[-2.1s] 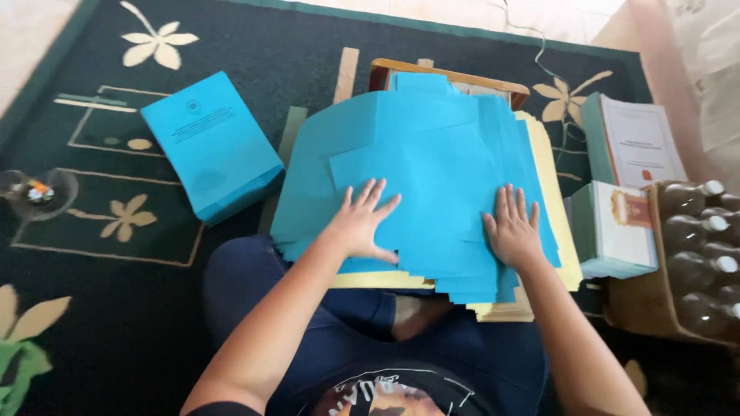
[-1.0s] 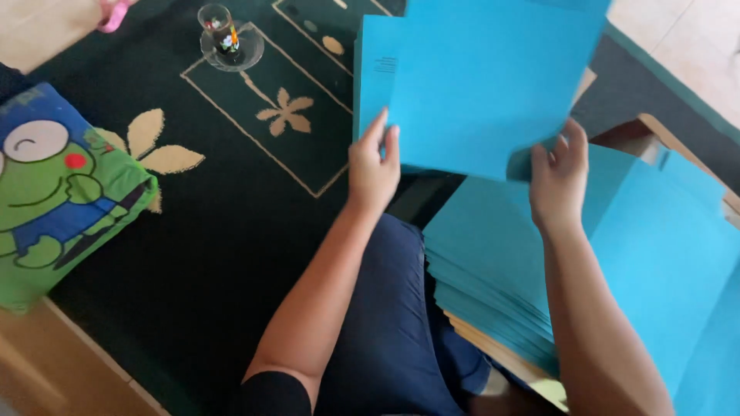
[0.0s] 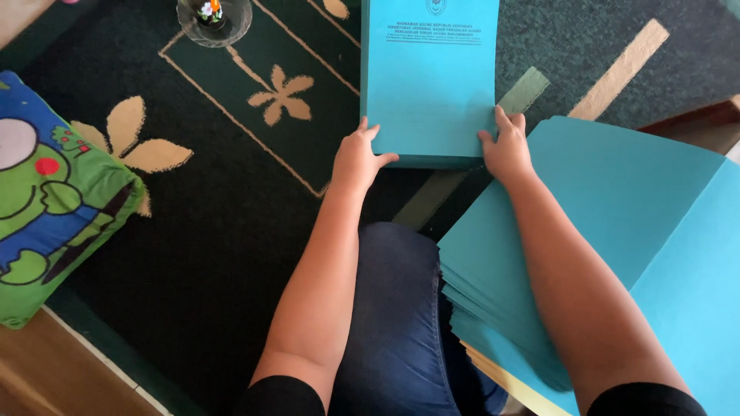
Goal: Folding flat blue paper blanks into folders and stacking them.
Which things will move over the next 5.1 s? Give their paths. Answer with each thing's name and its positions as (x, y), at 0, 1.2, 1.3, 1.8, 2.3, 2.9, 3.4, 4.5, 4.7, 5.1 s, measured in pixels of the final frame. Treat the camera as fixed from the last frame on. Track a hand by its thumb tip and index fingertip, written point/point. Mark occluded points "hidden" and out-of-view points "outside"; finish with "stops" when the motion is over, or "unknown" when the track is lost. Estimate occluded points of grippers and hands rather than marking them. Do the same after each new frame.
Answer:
blue paper folder: (431, 72) (444, 90) stops
blue paper folder: (653, 260) (653, 260) (647, 271) (667, 295) (662, 296) (687, 284) (665, 276) (622, 227) (627, 230) (713, 336)
left hand: (397, 159)/(376, 128) (470, 226)/(439, 220) (467, 225)/(441, 217) (489, 234)/(457, 214) (582, 323)/(605, 319) (617, 355)/(643, 337) (609, 357)/(627, 343) (643, 391)/(671, 357) (628, 388)/(657, 355) (671, 415)/outside
right hand: (479, 135)/(499, 109) (649, 362)/(670, 343) (652, 389)/(679, 370) outside/(665, 374) (654, 394)/(659, 398) (595, 381)/(650, 367) outside outside (729, 264)/outside outside

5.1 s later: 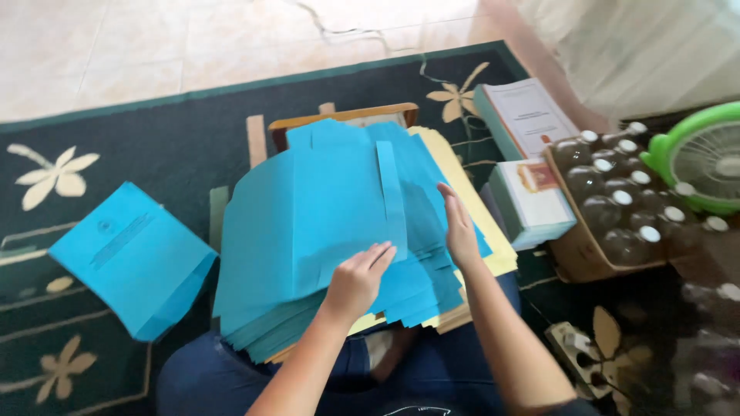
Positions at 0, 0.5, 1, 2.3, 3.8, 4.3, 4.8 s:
blue paper folder: (310, 225) (367, 240) (335, 238) (353, 235) (353, 228) (366, 231) (276, 203)
left hand: (382, 265)/(396, 252) (287, 290)/(278, 282) (273, 235)/(243, 221) (308, 223)/(277, 211) (371, 283)/(347, 242) (285, 310)/(287, 286) (219, 318)/(227, 320)
right hand: (446, 200)/(437, 186) (459, 202)/(453, 182) (392, 205)/(401, 180) (394, 222)/(408, 191) (436, 210)/(438, 206) (474, 221)/(441, 213) (349, 274)/(364, 247)

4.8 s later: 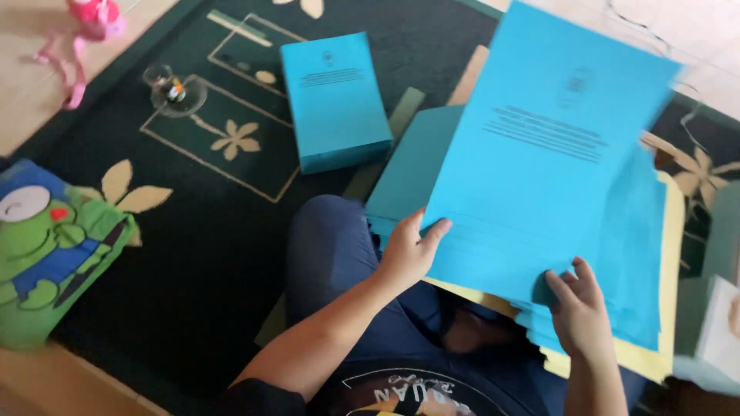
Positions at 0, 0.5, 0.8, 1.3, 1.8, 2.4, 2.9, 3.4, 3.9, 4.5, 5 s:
blue paper folder: (546, 162) (338, 72) (336, 103) (334, 104) (336, 103) (332, 99) (346, 108) stops
blue paper folder: (416, 168) (416, 168) (416, 168) (416, 168) (416, 168) (416, 168) (517, 202) (519, 209) (516, 208) (518, 208) (527, 206)
left hand: (455, 221)/(448, 227) (277, 125)/(261, 111) (311, 152)/(284, 145) (317, 171)/(298, 154) (319, 171)/(303, 156) (334, 161)/(314, 142) (422, 201)/(401, 204) (402, 200)/(382, 206) (396, 195)/(382, 208) (388, 191)/(379, 194) (383, 192)/(400, 173)
right hand: (550, 269)/(572, 256) (397, 119)/(406, 92) (384, 139)/(391, 118) (386, 143)/(391, 125) (378, 158)/(387, 130) (382, 168)/(386, 126) (586, 285)/(626, 277) (577, 286)/(633, 277) (608, 284)/(616, 279) (619, 286)/(632, 273) (606, 287)/(607, 285)

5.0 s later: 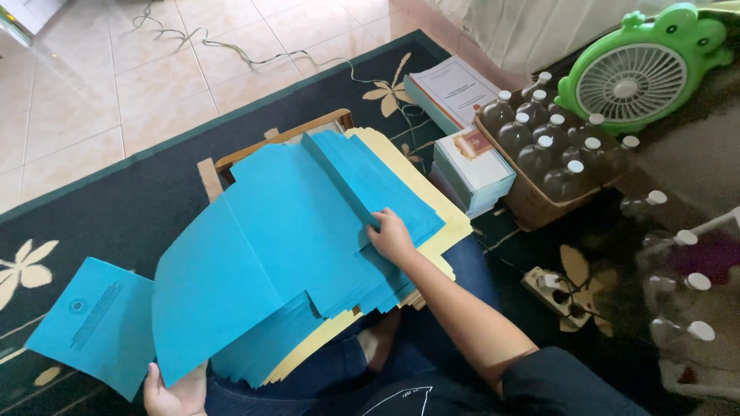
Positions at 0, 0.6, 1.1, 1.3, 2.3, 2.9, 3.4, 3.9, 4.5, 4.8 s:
blue paper folder: (266, 248) (257, 245) (251, 239) (253, 243) (250, 242) (250, 247) (253, 246) (264, 250) (266, 226) (278, 239)
left hand: (154, 365)/(161, 333) (334, 232)/(324, 209) (331, 231)/(318, 207) (328, 232)/(316, 209) (327, 307)/(319, 266) (315, 311)/(311, 277) (308, 271)/(315, 254) (323, 271)/(325, 259) (340, 262)/(342, 243) (320, 300)/(329, 286)
right hand: (369, 229)/(371, 226) (348, 252)/(350, 226) (339, 212)/(321, 193) (300, 178)/(295, 158) (355, 266)/(340, 238) (354, 264)/(344, 243) (334, 264)/(339, 233) (329, 246)/(349, 232) (349, 234)/(358, 216) (378, 221)/(362, 223)

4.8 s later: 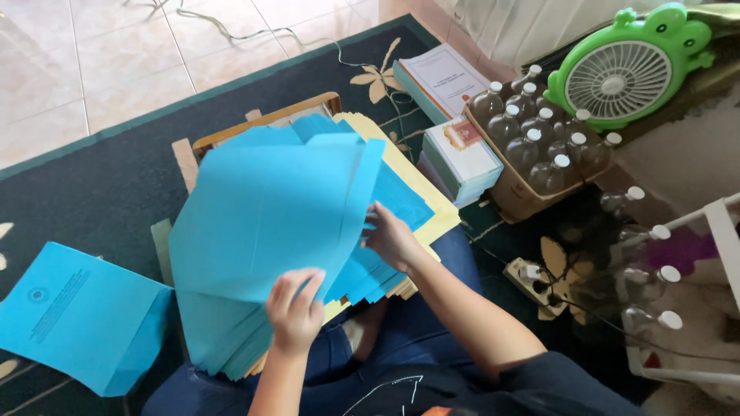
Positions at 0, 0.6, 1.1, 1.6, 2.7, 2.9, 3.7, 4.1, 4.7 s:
blue paper folder: (272, 220) (273, 256) (263, 216) (285, 230) (303, 234) (292, 239) (283, 148) (246, 174) (70, 274)
left hand: (316, 284)/(327, 270) (198, 338)/(211, 342) (178, 231)/(178, 240) (251, 231)/(225, 222) (254, 230)/(222, 228) (295, 259)/(272, 236) (244, 231)/(241, 231) (214, 257)/(204, 252) (91, 350)/(65, 359)
right hand: (375, 204)/(358, 205) (371, 199)/(361, 190) (329, 161)/(338, 154) (316, 192)/(315, 169) (337, 212)/(350, 182) (348, 210)/(364, 186) (331, 192)/(333, 184) (319, 203)/(317, 182) (130, 255)/(122, 233)

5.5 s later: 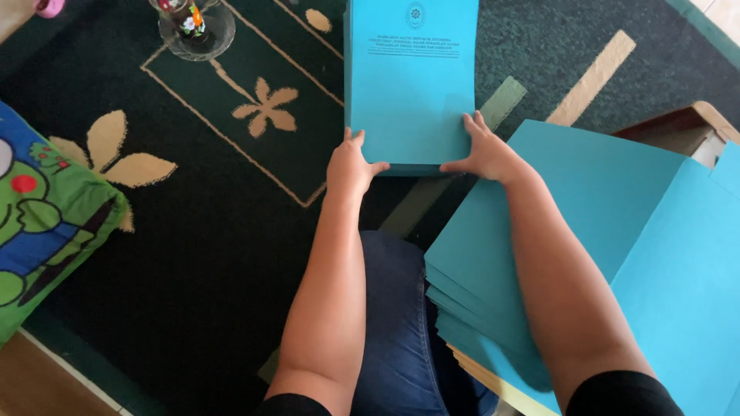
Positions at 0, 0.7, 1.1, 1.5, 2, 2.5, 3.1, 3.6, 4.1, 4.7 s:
blue paper folder: (630, 260) (630, 260) outside outside outside outside outside outside outside outside
left hand: (386, 166)/(360, 134) (541, 241)/(552, 214) (591, 399)/(628, 353) outside/(618, 370) (611, 360)/(626, 337) (583, 359)/(600, 333) (559, 328)/(591, 315) (583, 347)/(606, 320) (676, 384)/(614, 356) (594, 346)/(609, 323)
right hand: (438, 169)/(468, 115) (551, 244)/(587, 195) outside/(677, 394) outside/(673, 403) (663, 399)/(687, 401) (632, 415)/(652, 397) (659, 409)/(675, 401) (676, 402)/(692, 397) outside/(664, 391) (608, 401)/(639, 377)

